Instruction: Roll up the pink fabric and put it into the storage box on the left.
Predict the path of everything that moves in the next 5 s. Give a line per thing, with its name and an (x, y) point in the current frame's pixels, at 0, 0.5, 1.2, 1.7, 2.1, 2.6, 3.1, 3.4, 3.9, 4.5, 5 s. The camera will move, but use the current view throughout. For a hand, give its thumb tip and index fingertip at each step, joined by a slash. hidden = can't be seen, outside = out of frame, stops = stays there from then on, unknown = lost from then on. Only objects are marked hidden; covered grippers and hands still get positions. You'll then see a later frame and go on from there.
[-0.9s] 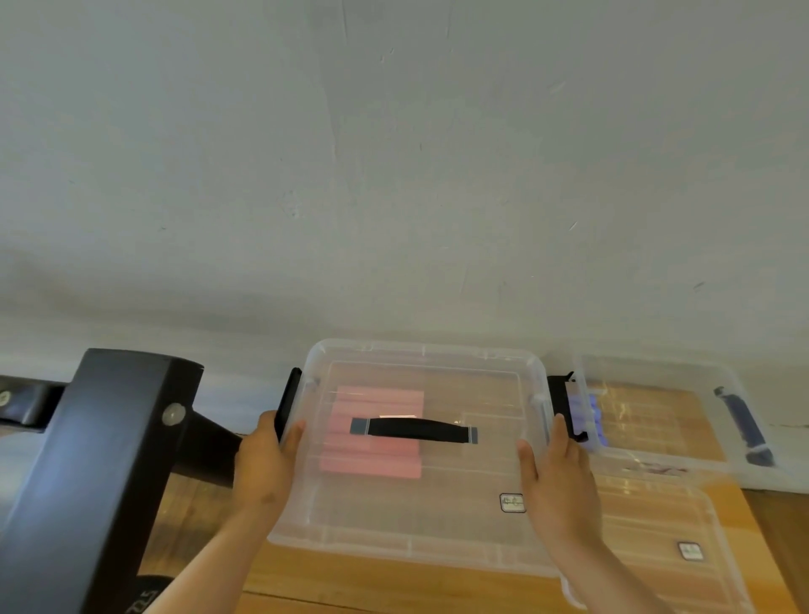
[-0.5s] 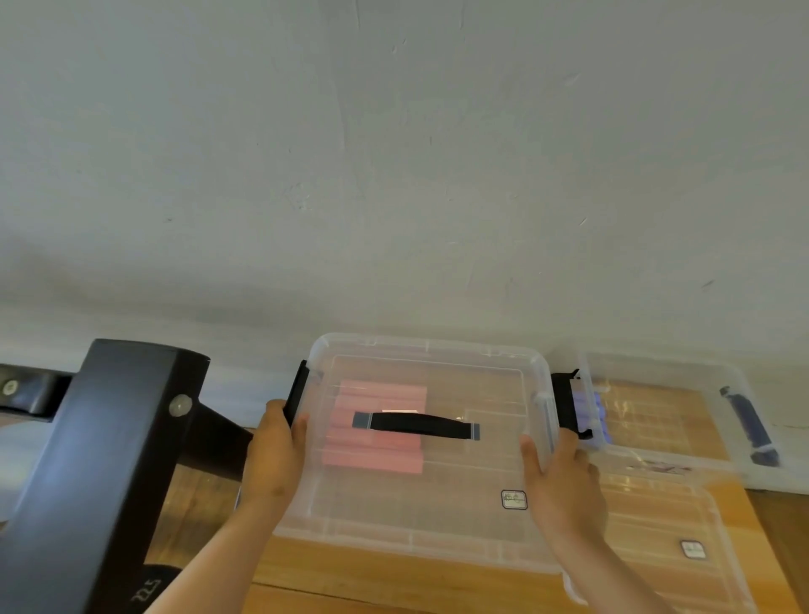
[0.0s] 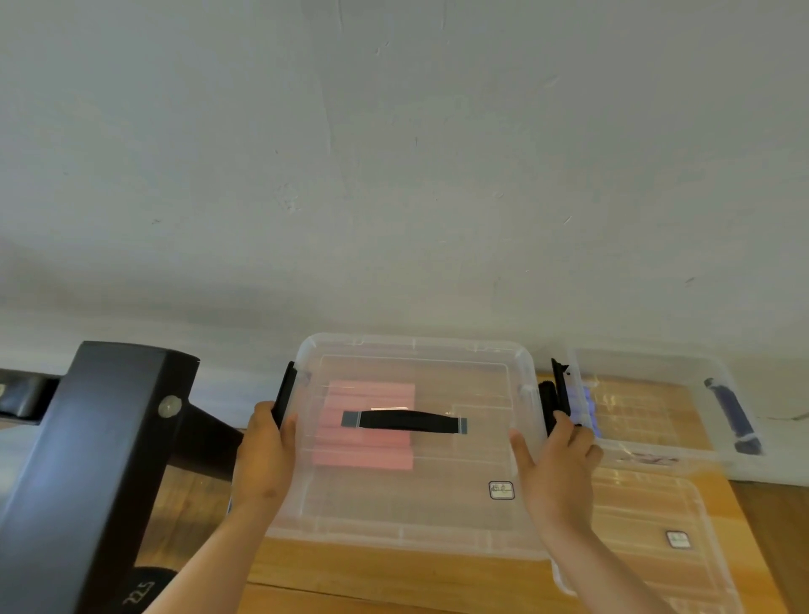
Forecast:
small clear plastic lid: (646, 538) (646, 538) (646, 538) (646, 538) (646, 538) (653, 545) (729, 564) (724, 488) (663, 396) (662, 394) (674, 408)
small clear box with blue rolls: (650, 409) (650, 409) (650, 409) (650, 409) (650, 409) (650, 409) (650, 409) (650, 409) (650, 409) (656, 405) (671, 415)
left hand: (293, 415)/(284, 409) (293, 414)/(285, 404) (295, 409)/(287, 384) (478, 434)/(450, 386) (679, 526)/(646, 482) (623, 567)/(563, 527) (639, 555)/(630, 557) (635, 480)/(632, 480) (584, 395)/(577, 386) (589, 396)/(546, 392) (594, 408)/(580, 408)
right hand: (514, 436)/(561, 421) (527, 432)/(549, 434) (526, 430)/(547, 396) (564, 465)/(566, 423) (686, 539)/(668, 493) (690, 568)/(692, 520) (779, 552)/(789, 530) (786, 484)/(793, 463) (747, 407)/(728, 378) (731, 403)/(749, 389) (749, 416)/(748, 412)

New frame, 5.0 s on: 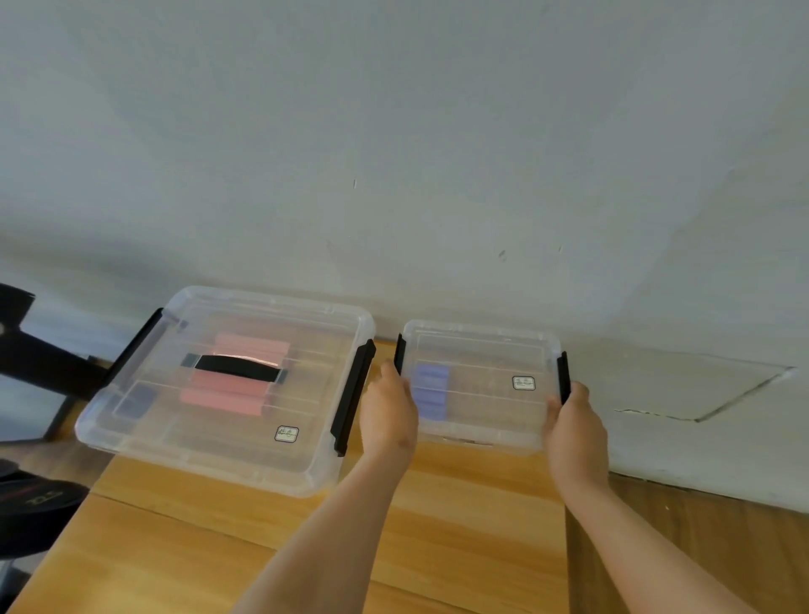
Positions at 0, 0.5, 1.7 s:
large clear storage box with black-handled lid: (236, 385) (236, 385) (263, 368)
left hand: (399, 373)/(393, 373) (396, 369)/(352, 324) (420, 354)/(389, 312)
right hand: (558, 397)/(569, 394) (494, 402)/(505, 370) (470, 389)/(479, 339)

